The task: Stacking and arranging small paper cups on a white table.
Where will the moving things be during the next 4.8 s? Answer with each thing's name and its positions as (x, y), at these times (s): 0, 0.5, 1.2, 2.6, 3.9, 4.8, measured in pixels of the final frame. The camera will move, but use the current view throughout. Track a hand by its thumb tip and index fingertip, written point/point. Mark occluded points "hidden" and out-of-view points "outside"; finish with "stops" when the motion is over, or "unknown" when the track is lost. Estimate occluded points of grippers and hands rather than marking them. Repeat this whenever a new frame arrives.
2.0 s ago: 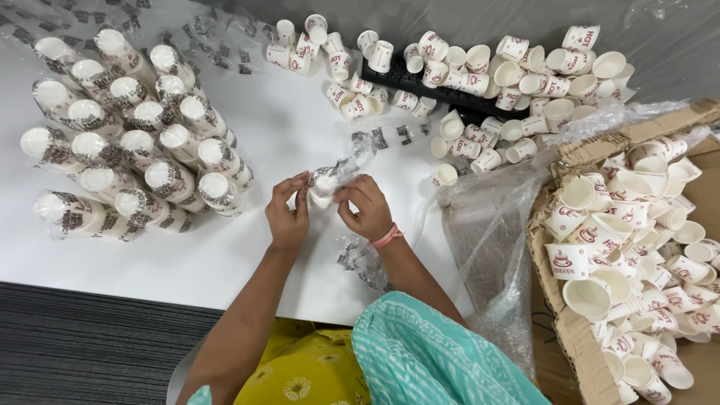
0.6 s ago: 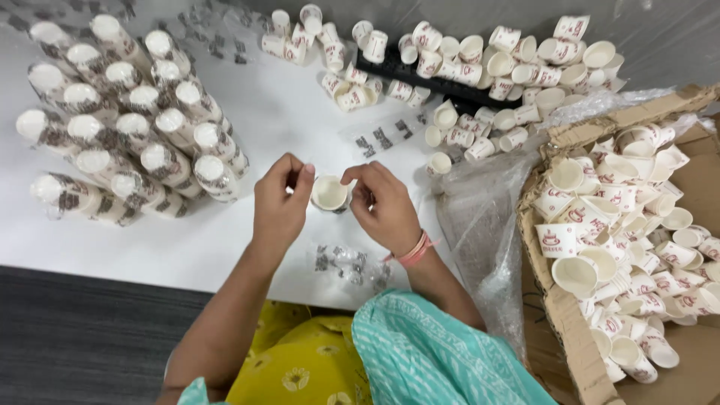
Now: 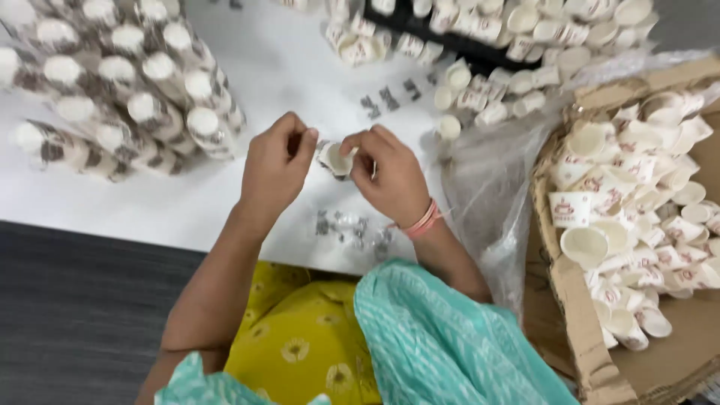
plastic-wrapped stack of paper cups: (335, 160) (322, 178) (341, 181) (247, 128) (215, 123) (215, 123)
crumpled clear printed plastic sleeve: (351, 231) (351, 231) (351, 231) (340, 232) (368, 155) (376, 159)
small white paper cup with red print: (448, 127) (448, 127) (448, 127) (448, 127) (448, 127) (430, 142)
left hand: (313, 148)/(299, 164) (317, 174)/(319, 150) (338, 177)/(343, 148) (275, 141)/(240, 120) (283, 129)/(257, 92) (382, 197)/(394, 166)
right hand: (356, 161)/(349, 150) (341, 163)/(346, 158) (339, 203)/(339, 176) (350, 236)/(335, 214) (373, 169)/(385, 151) (422, 153)/(441, 132)

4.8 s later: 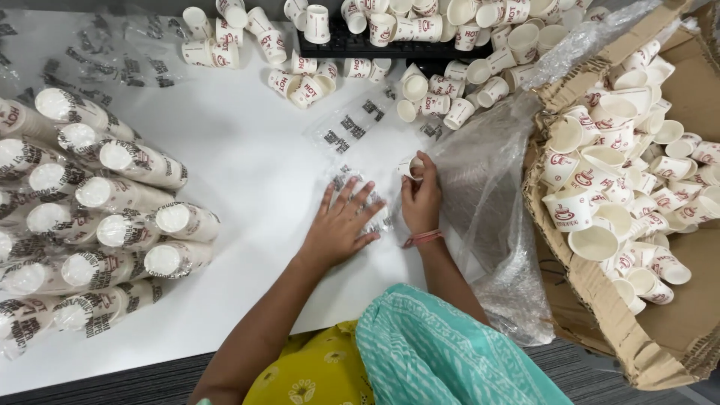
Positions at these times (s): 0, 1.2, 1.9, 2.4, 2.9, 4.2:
crumpled clear printed plastic sleeve: (362, 202) (233, 175) stops
small white paper cup with red print: (413, 169) (339, 196) (311, 194) (309, 195) (318, 202) hidden
small white paper cup with red print: (307, 91) (307, 91) (313, 110) (344, 183) (332, 191) hidden
small white paper cup with red print: hidden hidden (301, 71) (301, 71) (301, 71) (320, 187)
left hand: (379, 236)/(383, 202) (350, 200)/(346, 173) (335, 200)/(293, 150) (339, 211)/(309, 166) (334, 213)/(317, 185) (325, 213)/(286, 167)
right hand: (407, 177)/(420, 153) (352, 195)/(348, 181) (311, 122)/(314, 96) (338, 199)/(338, 169) (331, 204)/(324, 178) (325, 197)/(330, 167)

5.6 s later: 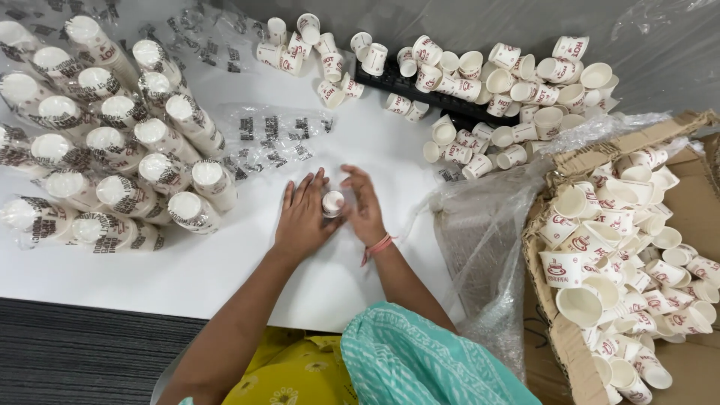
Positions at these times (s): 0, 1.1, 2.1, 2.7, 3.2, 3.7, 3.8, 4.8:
small white paper cup with red print: (397, 104) (395, 99) (369, 113) (334, 197) (334, 197) (334, 197) (334, 197) hidden
small white paper cup with red print: (331, 94) (331, 94) (331, 94) (339, 106) (346, 137) (368, 169) (363, 179) (334, 191)
small white paper cup with red print: hidden hidden hidden hidden (426, 120) (426, 120) (426, 120) (373, 152)
left hand: (345, 219)/(318, 170) (338, 215)/(320, 170) (339, 215)/(320, 169) (337, 217)/(327, 181) (334, 216)/(325, 186) (333, 217)/(321, 187) (334, 217)/(323, 187) (340, 210)/(322, 170)
right hand: (340, 203)/(343, 185) (386, 120)/(393, 89) (366, 138)/(372, 127) (341, 135)/(344, 110) (379, 147)/(383, 134) (359, 170)/(366, 155) (355, 182)/(366, 169) (366, 167)/(382, 147)

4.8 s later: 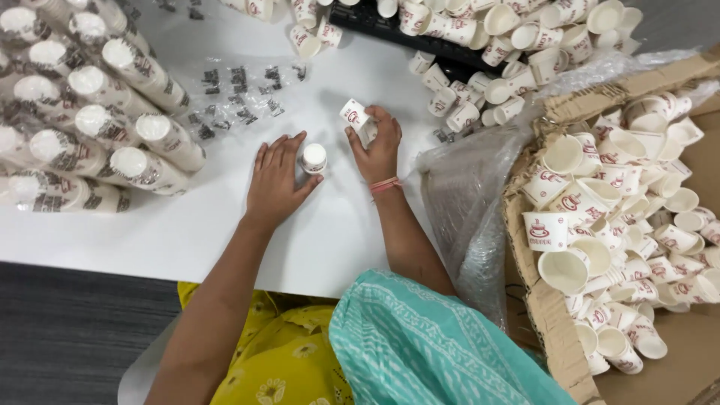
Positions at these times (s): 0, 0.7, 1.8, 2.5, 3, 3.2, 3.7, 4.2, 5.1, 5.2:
small white paper cup with red print: (356, 115) (321, 154) hidden hidden hidden hidden hidden hidden hidden hidden
small white paper cup with red print: (421, 63) (421, 63) (327, 156) (324, 156) (324, 156) (324, 156) (324, 156) hidden hidden hidden
small white paper cup with red print: (442, 102) (442, 102) (442, 102) (365, 99) (296, 122) (296, 122) (309, 116) (283, 115) (305, 141) (294, 150)
small white paper cup with red print: (462, 117) (462, 117) (462, 117) (389, 104) (353, 117) (365, 130) (363, 148) (277, 147) (291, 159) hidden
left hand: (321, 178)/(300, 133) (316, 175)/(302, 143) (319, 176)/(310, 144) (321, 175)/(307, 139) (320, 180)/(303, 143) (295, 161)/(289, 131) (308, 127)/(301, 104) (275, 128)/(280, 119) (302, 172)/(272, 127) (311, 180)/(278, 122)
right hand: (351, 131)/(367, 109) (314, 164)/(319, 148) (320, 164)/(329, 152) (366, 132)/(371, 111) (352, 134)/(362, 122) (366, 143)/(375, 135) (360, 151)/(373, 131) (308, 165)/(299, 134) (310, 148)/(313, 114) (300, 161)/(297, 125)

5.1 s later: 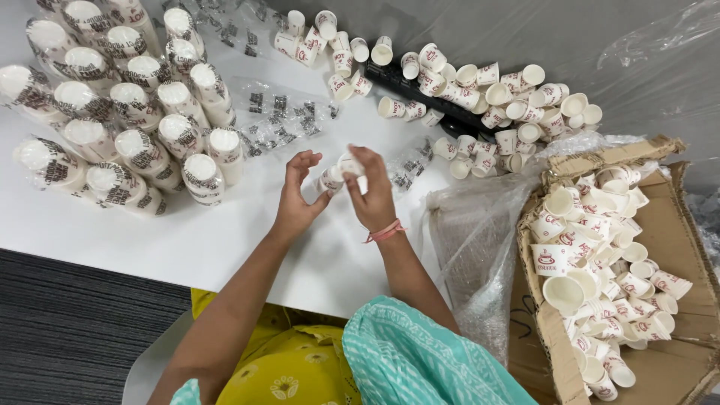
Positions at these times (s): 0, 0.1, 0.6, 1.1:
small white paper cup with red print: (349, 165) (333, 173) (337, 186) (331, 196)
small white paper cup with red print: (390, 108) (390, 108) (379, 108) (365, 141)
left hand: (330, 193)/(311, 153) (338, 201)/(315, 149) (341, 208)/(328, 158) (340, 222)/(327, 166)
right hand: (347, 172)/(354, 144) (334, 183)/(335, 153) (367, 128)/(374, 96) (365, 153)/(368, 126)

